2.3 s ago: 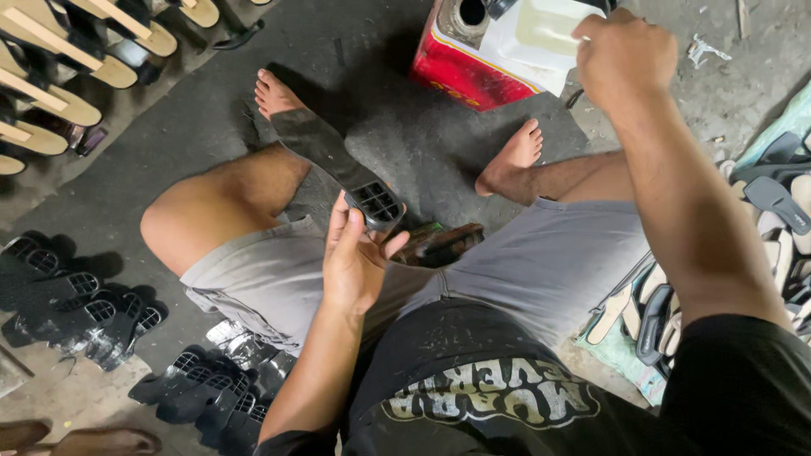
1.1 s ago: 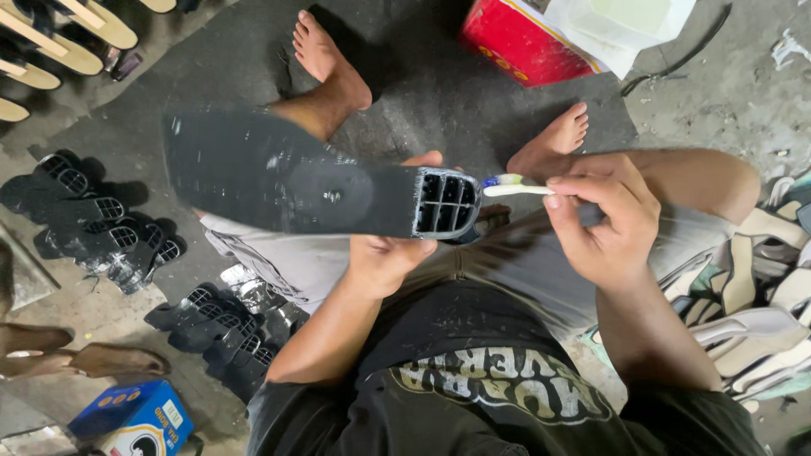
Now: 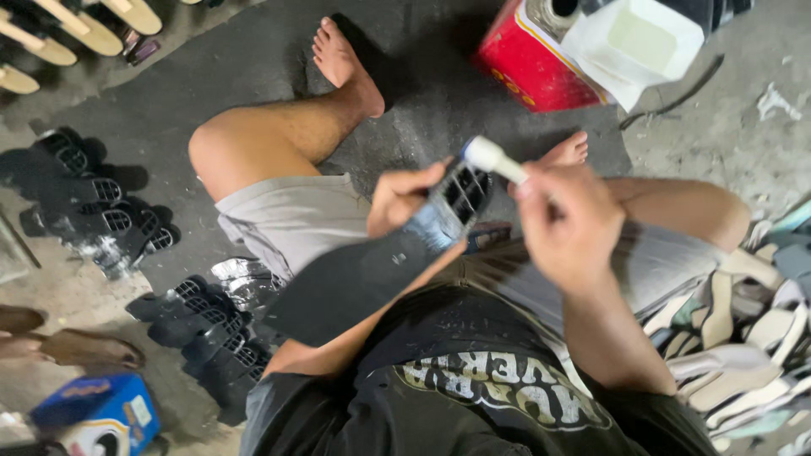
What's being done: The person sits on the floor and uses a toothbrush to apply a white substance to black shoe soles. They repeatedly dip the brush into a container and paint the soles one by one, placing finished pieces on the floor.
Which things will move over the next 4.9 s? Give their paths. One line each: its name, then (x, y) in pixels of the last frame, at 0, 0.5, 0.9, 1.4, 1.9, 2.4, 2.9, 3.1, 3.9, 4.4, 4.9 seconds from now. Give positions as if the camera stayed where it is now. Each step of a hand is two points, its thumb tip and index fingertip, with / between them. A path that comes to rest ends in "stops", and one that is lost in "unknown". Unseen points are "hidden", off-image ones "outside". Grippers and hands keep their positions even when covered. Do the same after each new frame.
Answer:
white toothbrush: (509, 170) (550, 139) (567, 123) outside outside outside outside outside (717, 32) (631, 148) (564, 186)
black shoe sole: (387, 260) (272, 171) (228, 196) stops
black shoe sole: hidden hidden hidden hidden outside outside (684, 8) (663, 69) (487, 210) (530, 196) (549, 209)
left hand: (452, 203)/(449, 180) (258, 183)/(277, 181) (273, 210)/(292, 207) (278, 147)/(261, 125) (395, 131)/(375, 104) (395, 141)/(376, 115) (468, 134)/(447, 101) (583, 150)/(678, 82) (479, 175)/(511, 169) (453, 144)/(540, 119) (470, 156)/(560, 126)
right hand: (530, 186)/(533, 177) (566, 159)/(565, 151) (585, 144)/(585, 138) outside outside outside outside (771, 31)/(776, 19) (741, 44)/(738, 37) (645, 165)/(646, 148) (591, 193)/(597, 189)

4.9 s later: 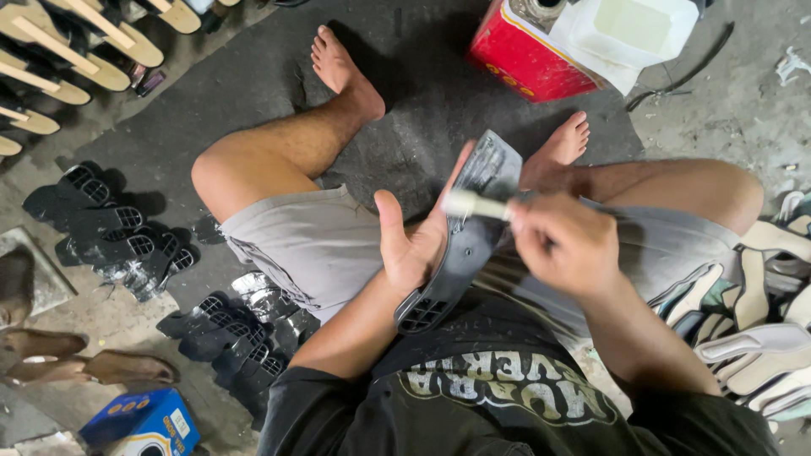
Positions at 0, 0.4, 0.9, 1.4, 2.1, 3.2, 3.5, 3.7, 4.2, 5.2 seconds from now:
white toothbrush: (492, 209) (478, 242) (501, 231) (504, 243) (660, 36) (507, 205) (485, 251) (491, 255) (520, 284) (662, 31)
black shoe sole: (466, 237) (447, 226) (434, 228) (444, 212) (437, 218) (480, 209) (461, 181) (467, 184) (439, 170) (443, 150)
left hand: (373, 194)/(477, 151) (338, 193)/(462, 162) (322, 195)/(447, 164) (337, 177)/(453, 149) (361, 188)/(448, 177) (372, 208)/(478, 175) (353, 202)/(448, 148) (356, 199)/(458, 151) (337, 178)/(423, 124) (430, 207)/(451, 188)
right hand: (518, 213)/(523, 210) (512, 236)/(515, 230) (534, 227)/(534, 224) (538, 236)/(538, 235) (693, 65)/(686, 53) (535, 209)/(538, 202) (511, 249)/(512, 247) (523, 253)/(520, 247) (500, 292)/(507, 251) (687, 54)/(678, 45)

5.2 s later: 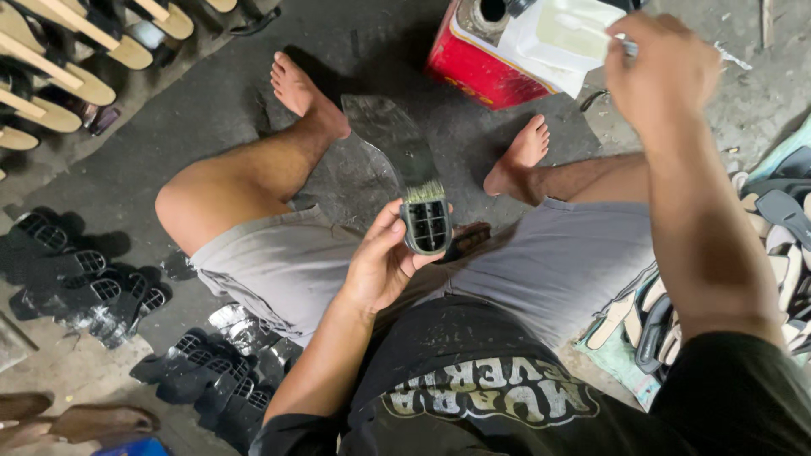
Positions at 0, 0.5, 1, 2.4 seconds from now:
white toothbrush: (598, 30) (500, 211) (489, 218) (470, 216)
black shoe sole: (405, 165) (399, 154) (324, 188) (357, 283)
left hand: (399, 223)/(418, 201) (409, 237)/(418, 205) (400, 264)/(383, 190) (439, 238)/(426, 221)
right hand: (624, 51)/(615, 43) (510, 215)/(510, 206) (510, 217)/(515, 212) (487, 222)/(488, 212)

